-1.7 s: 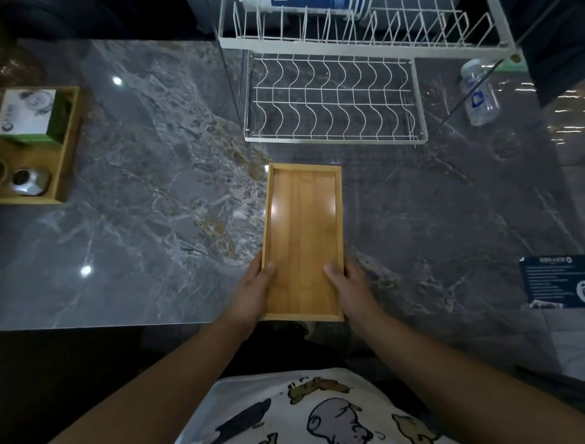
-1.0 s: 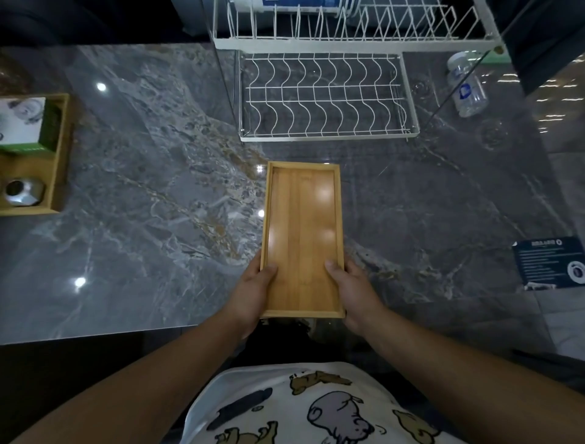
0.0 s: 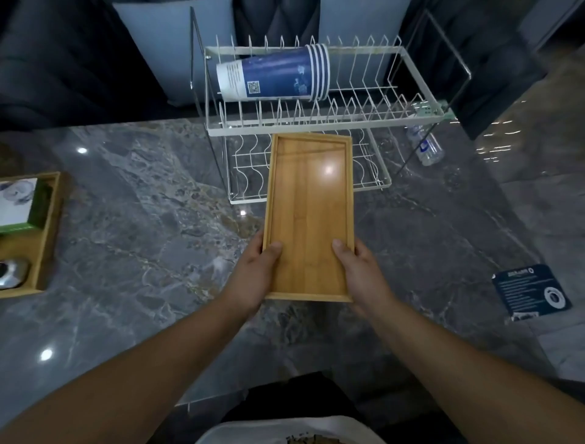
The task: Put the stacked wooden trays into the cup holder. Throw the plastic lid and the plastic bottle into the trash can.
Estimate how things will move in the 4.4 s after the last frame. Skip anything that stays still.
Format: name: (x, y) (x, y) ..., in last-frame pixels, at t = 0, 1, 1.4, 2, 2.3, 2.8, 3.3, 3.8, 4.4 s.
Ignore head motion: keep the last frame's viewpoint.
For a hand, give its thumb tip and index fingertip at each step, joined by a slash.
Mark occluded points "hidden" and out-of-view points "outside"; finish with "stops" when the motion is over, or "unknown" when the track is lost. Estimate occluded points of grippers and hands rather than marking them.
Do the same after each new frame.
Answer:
stacked wooden trays: (310, 218) (304, 148) (298, 151) (301, 166) stops
left hand: (281, 239)/(283, 226) (281, 159)/(284, 160) (278, 158)/(280, 160) (282, 173)/(286, 172) (282, 174)/(286, 172) (290, 208)/(267, 182) (321, 287)/(315, 251) (396, 257)/(383, 230) (404, 229)/(385, 212)
right hand: (333, 238)/(329, 231) (324, 152)/(320, 150) (322, 150)/(323, 151) (317, 166)/(317, 164) (315, 166)/(314, 165) (338, 204)/(350, 185) (361, 279)/(367, 246) (437, 248)/(435, 225) (462, 195)/(463, 179)

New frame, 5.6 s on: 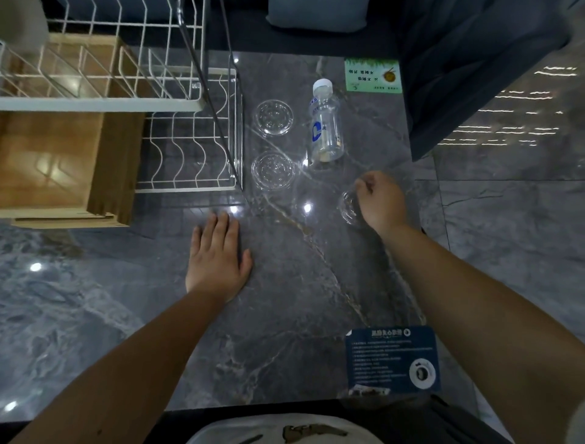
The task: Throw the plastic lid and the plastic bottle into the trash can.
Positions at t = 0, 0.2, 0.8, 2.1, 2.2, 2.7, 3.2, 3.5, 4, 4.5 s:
clear plastic lid: (356, 207) (356, 205) (285, 181) (269, 110) (271, 109) (273, 116) (272, 139) (293, 174) (325, 263) (344, 289)
clear plastic lid: (273, 170) (273, 170) (273, 170) (269, 110) (271, 109) (273, 116) (272, 139) (293, 174) (325, 263) (344, 289)
clear plastic lid: (273, 117) (273, 117) (273, 117) (273, 117) (270, 109) (273, 116) (273, 140) (294, 174) (326, 262) (344, 287)
left hand: (247, 249)/(231, 220) (247, 249)/(231, 221) (247, 249)/(231, 221) (247, 249)/(231, 222) (247, 249)/(232, 222) (248, 250)/(232, 223) (247, 250)/(232, 222) (246, 250)/(232, 222) (260, 246)/(257, 243) (328, 282)/(330, 285)
right hand: (360, 182)/(363, 181) (341, 212)/(359, 188) (275, 198)/(286, 160) (254, 123)/(270, 101) (255, 121)/(274, 101) (253, 130)/(274, 113) (256, 156)/(277, 133) (279, 189)/(296, 169) (309, 287)/(332, 255) (324, 316)/(348, 273)

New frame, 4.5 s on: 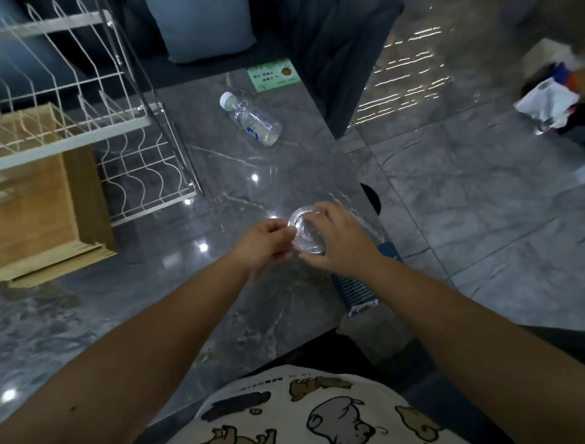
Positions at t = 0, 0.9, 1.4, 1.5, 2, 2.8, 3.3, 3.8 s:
clear plastic lid: (309, 230) (349, 169) (366, 170) (369, 170) (404, 163) (387, 184) hidden hidden
clear plastic lid: (309, 230) (352, 167) (368, 168) (371, 168) (406, 161) (389, 182) hidden hidden
clear plastic lid: (309, 230) (344, 173) (362, 175) (365, 175) (399, 168) (384, 188) hidden hidden
plastic bottle with white cap: (252, 120) (252, 120) (252, 121) (256, 123) (357, 145) (357, 195) (364, 204) (368, 193)
left hand: (295, 230)/(297, 231) (302, 160)/(307, 165) (266, 102)/(236, 121) (271, 108)/(245, 125) (370, 143)/(351, 139) (367, 195)/(354, 192) (374, 203)/(360, 201) (381, 192)/(360, 193)
right hand: (301, 254)/(306, 217) (353, 159)/(354, 161) (369, 160)/(372, 161) (372, 161)/(373, 161) (412, 155)/(413, 153) (391, 177)/(390, 180) (409, 195)/(408, 201) (420, 209)/(419, 216)

